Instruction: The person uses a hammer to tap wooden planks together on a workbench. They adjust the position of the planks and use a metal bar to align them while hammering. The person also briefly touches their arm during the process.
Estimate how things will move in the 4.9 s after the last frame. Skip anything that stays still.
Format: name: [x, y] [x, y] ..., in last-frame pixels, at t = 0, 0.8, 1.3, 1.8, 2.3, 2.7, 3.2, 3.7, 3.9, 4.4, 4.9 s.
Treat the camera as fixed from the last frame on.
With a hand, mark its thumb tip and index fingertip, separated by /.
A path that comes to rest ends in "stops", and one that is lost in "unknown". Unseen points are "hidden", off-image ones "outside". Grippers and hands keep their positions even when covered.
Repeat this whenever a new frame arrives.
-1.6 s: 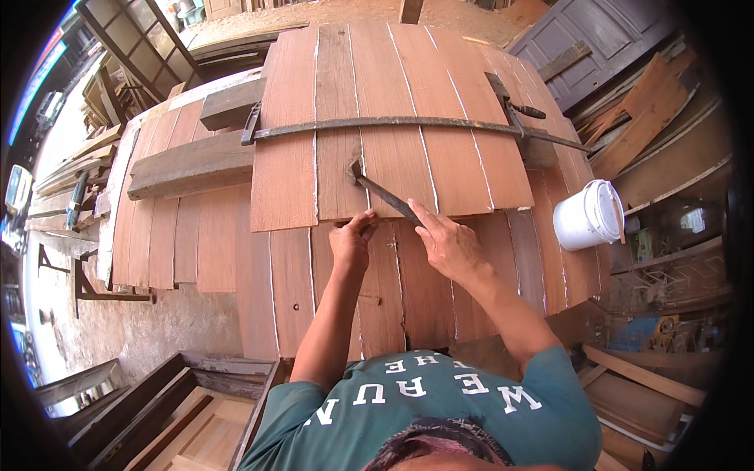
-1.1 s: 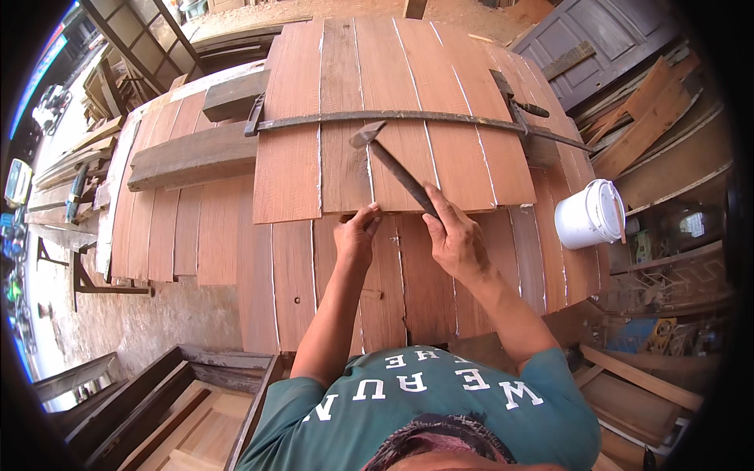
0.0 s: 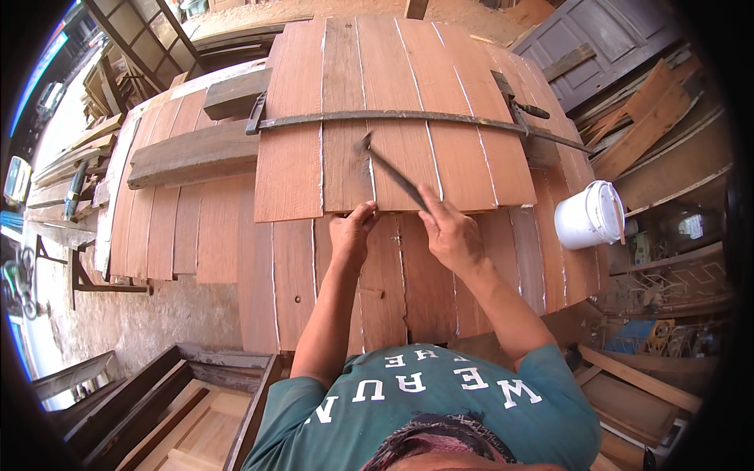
hammer with dark handle: [396, 175] [365, 178] [342, 162] [342, 178] [402, 174] [495, 197] [516, 209] [514, 206] [509, 199] [492, 186] [464, 192]
left hand: [370, 204]/[365, 202] [323, 211]/[322, 213] [324, 211]/[325, 213] [323, 213]/[325, 214] [320, 212]/[319, 213] [396, 222]/[386, 215] [430, 211]/[417, 207] [428, 209]/[419, 207] [430, 213]/[410, 205] [365, 221]/[342, 219] [343, 208]/[326, 212]
right hand: [425, 215]/[425, 184] [398, 216]/[398, 189] [381, 205]/[377, 170] [380, 208]/[374, 179] [428, 215]/[432, 186] [503, 241]/[512, 220] [520, 250]/[528, 233] [519, 248]/[525, 230] [516, 245]/[522, 230] [499, 234]/[502, 223] [480, 240]/[485, 226]

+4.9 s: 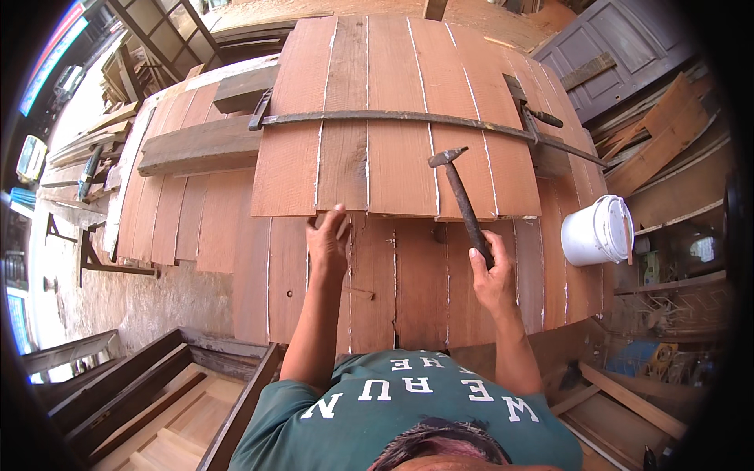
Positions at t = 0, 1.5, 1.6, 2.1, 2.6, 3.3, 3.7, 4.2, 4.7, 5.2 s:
hammer with dark handle: [462, 198] [455, 235] [464, 216] [456, 65] [429, 35] [433, 36] [455, 39] [485, 165] [483, 224] [471, 271]
left hand: [340, 207]/[324, 209] [240, 215]/[232, 202] [239, 212]/[231, 200] [270, 212]/[267, 215] [270, 214]/[268, 214] [271, 212]/[268, 218] [263, 218]/[255, 218] [258, 234]/[239, 218] [281, 247]/[268, 221] [396, 232]/[383, 222]
right hand: [475, 249]/[482, 235] [450, 291]/[457, 275] [461, 275]/[463, 260] [469, 105]/[478, 93] [439, 54]/[446, 44] [443, 57]/[447, 52] [471, 73]/[476, 64] [480, 223]/[489, 219] [485, 277]/[492, 277] [481, 317]/[487, 315]

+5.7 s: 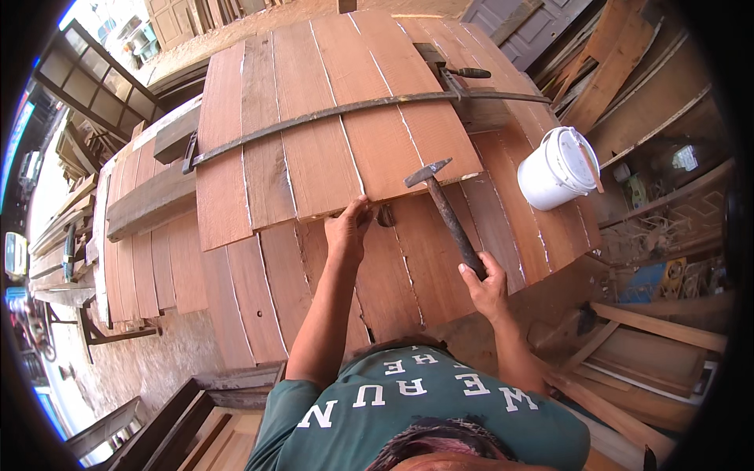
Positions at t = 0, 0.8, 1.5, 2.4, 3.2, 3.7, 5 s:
hammer with dark handle: [450, 218] [416, 256] [409, 281] [412, 291] stops
left hand: [362, 199]/[356, 199] [298, 217]/[282, 223] [237, 263]/[227, 255] [427, 351]/[430, 363] [529, 318]/[519, 334] [553, 286]/[546, 297] [556, 128]/[542, 134]
right hand: [463, 266]/[469, 266] [445, 291]/[451, 285] [449, 294]/[455, 278] [571, 262]/[564, 254] [630, 213]/[628, 207] [612, 145]/[605, 142] [441, 90]/[431, 88]

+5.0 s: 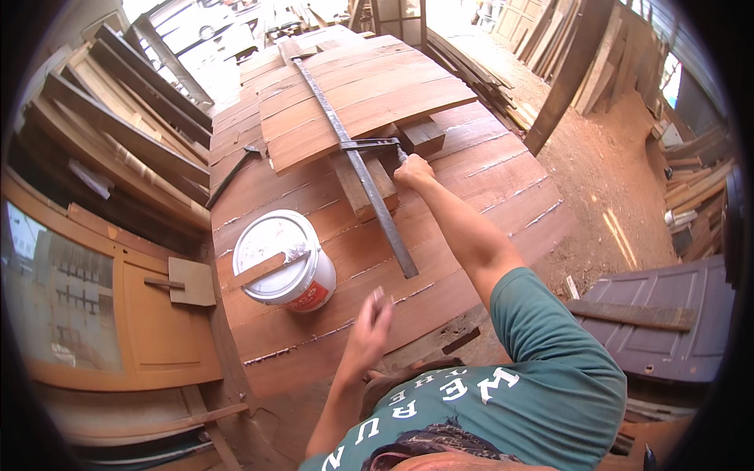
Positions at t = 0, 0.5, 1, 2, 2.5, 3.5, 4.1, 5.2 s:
left hand: [388, 309]/[385, 298] [383, 214]/[401, 221] [382, 215]/[400, 223] [414, 157]/[393, 165] [414, 166]/[412, 173] [358, 146]/[334, 139] stops
right hand: [406, 171]/[414, 168] [407, 177]/[409, 177] [397, 175]/[404, 176] [393, 171]/[397, 180] [397, 177]/[401, 179] [395, 181]/[404, 180] [391, 173]/[400, 175] [390, 174]/[398, 176]

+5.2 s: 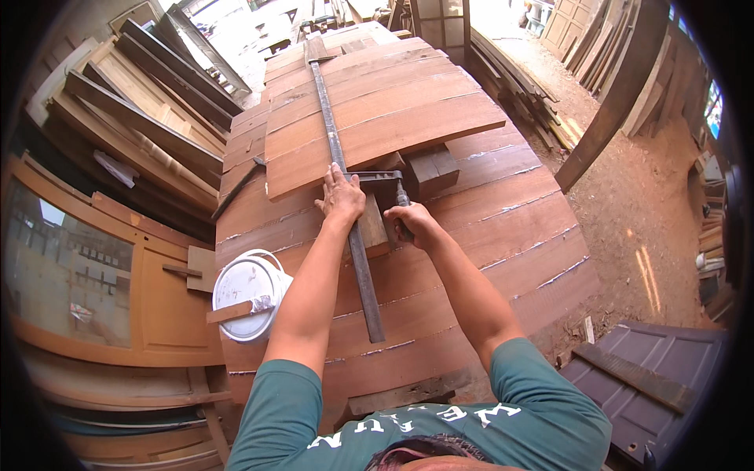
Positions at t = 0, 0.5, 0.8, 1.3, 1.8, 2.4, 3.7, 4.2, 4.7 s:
long metal bar clamp: [336, 148] [336, 162] [336, 162] [335, 140] [337, 143] [338, 143] [340, 202] stops
left hand: [354, 176]/[332, 166] [400, 209]/[407, 205] [406, 215]/[408, 211] [365, 168]/[353, 147] [358, 164]/[340, 149] [357, 162]/[337, 149] unknown
right hand: [387, 212]/[397, 214] [391, 219]/[395, 221] [393, 227]/[394, 227] [393, 214]/[399, 217] [393, 210]/[401, 212] [397, 214]/[405, 213] outside/[202, 422] outside/[183, 448] outside/[187, 450]

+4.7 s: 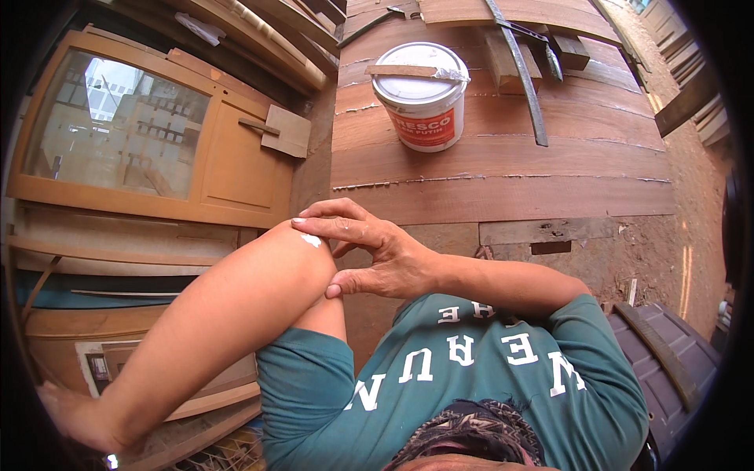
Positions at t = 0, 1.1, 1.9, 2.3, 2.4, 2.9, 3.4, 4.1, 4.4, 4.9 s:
right hand: [335, 299]/[299, 225] [334, 260]/[314, 214] [347, 249]/[337, 217] [380, 250]/[372, 221] [423, 236]/[414, 212] [598, 223]/[599, 198] [625, 214]/[634, 194] [622, 205]/[623, 190] [631, 214]/[634, 193] [622, 228]/[627, 207]

